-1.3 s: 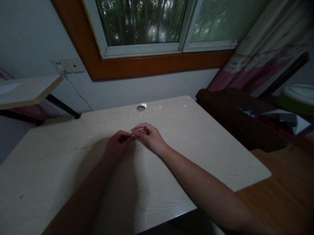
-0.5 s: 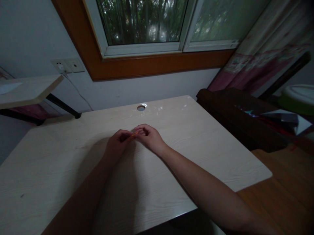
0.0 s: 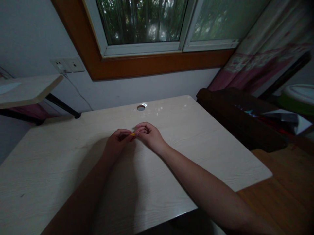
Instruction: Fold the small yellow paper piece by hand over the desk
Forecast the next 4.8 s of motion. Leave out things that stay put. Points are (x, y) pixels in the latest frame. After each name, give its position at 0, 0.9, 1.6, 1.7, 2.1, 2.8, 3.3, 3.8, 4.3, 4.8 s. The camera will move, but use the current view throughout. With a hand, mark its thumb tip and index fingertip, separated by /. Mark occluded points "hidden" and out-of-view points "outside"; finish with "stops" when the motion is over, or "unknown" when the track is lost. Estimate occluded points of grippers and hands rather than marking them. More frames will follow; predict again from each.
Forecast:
right hand: (136, 133)/(137, 128) (134, 135)/(135, 133) stops

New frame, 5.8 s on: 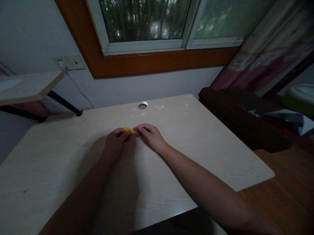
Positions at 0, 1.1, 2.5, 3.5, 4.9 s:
small yellow paper piece: (130, 130) (133, 131) (136, 132) stops
left hand: (130, 131)/(130, 134) (133, 133)/(133, 136) (136, 136)/(135, 139) (136, 135)/(137, 139) (137, 137)/(137, 142)

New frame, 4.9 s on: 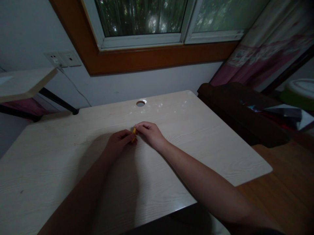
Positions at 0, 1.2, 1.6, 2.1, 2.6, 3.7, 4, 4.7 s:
small yellow paper piece: (134, 132) (125, 128) (126, 128) (126, 127) (132, 130) (134, 132) (132, 129) (129, 129)
left hand: (135, 135)/(135, 139) (129, 130)/(127, 129) (127, 129)/(120, 122) (128, 130)/(128, 133) (134, 135)/(132, 137) (134, 135)/(135, 139) (130, 131)/(131, 134) (125, 128)/(128, 130)
right hand: (136, 127)/(135, 130) (133, 133)/(132, 134) (132, 134)/(130, 136) (131, 134)/(129, 137) (132, 131)/(133, 132) (133, 129)/(134, 131) (134, 127)/(134, 129) (132, 131)/(132, 132)

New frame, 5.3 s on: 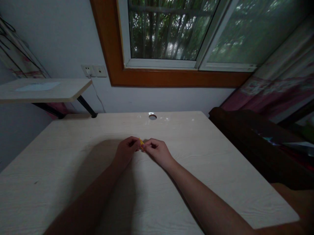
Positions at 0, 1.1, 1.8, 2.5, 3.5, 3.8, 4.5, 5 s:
left hand: (140, 142)/(141, 144) (141, 141)/(142, 145) (142, 142)/(141, 141) (140, 142)/(139, 142) (140, 140)/(139, 140) (141, 141)/(140, 142) (138, 139)/(138, 139) (138, 139)/(135, 137)
right hand: (143, 145)/(143, 148) (145, 145)/(143, 149) (143, 144)/(142, 148) (143, 145)/(140, 147) (143, 144)/(142, 147) (143, 145)/(141, 147) (144, 142)/(143, 144) (146, 140)/(145, 142)

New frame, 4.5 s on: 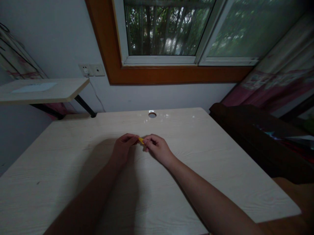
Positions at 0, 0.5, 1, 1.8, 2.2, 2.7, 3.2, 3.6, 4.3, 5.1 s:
small yellow paper piece: (141, 141) (142, 140) (141, 141) (146, 140) (147, 138) (147, 139) (145, 136) (145, 137) (145, 139) (144, 142)
left hand: (138, 137)/(138, 138) (138, 138)/(134, 135) (139, 139)/(135, 135) (143, 141)/(143, 142) (144, 143)/(144, 146) (145, 145)/(145, 149) (144, 143)/(143, 146) (144, 143)/(143, 146) (143, 141)/(143, 140) (143, 142)/(144, 139)
right hand: (144, 141)/(143, 142) (145, 138)/(145, 140) (143, 142)/(142, 144) (145, 141)/(143, 144) (148, 136)/(148, 138) (149, 136)/(148, 138) (152, 133)/(149, 135) (147, 139)/(148, 135) (147, 139)/(147, 137) (147, 140)/(145, 139)

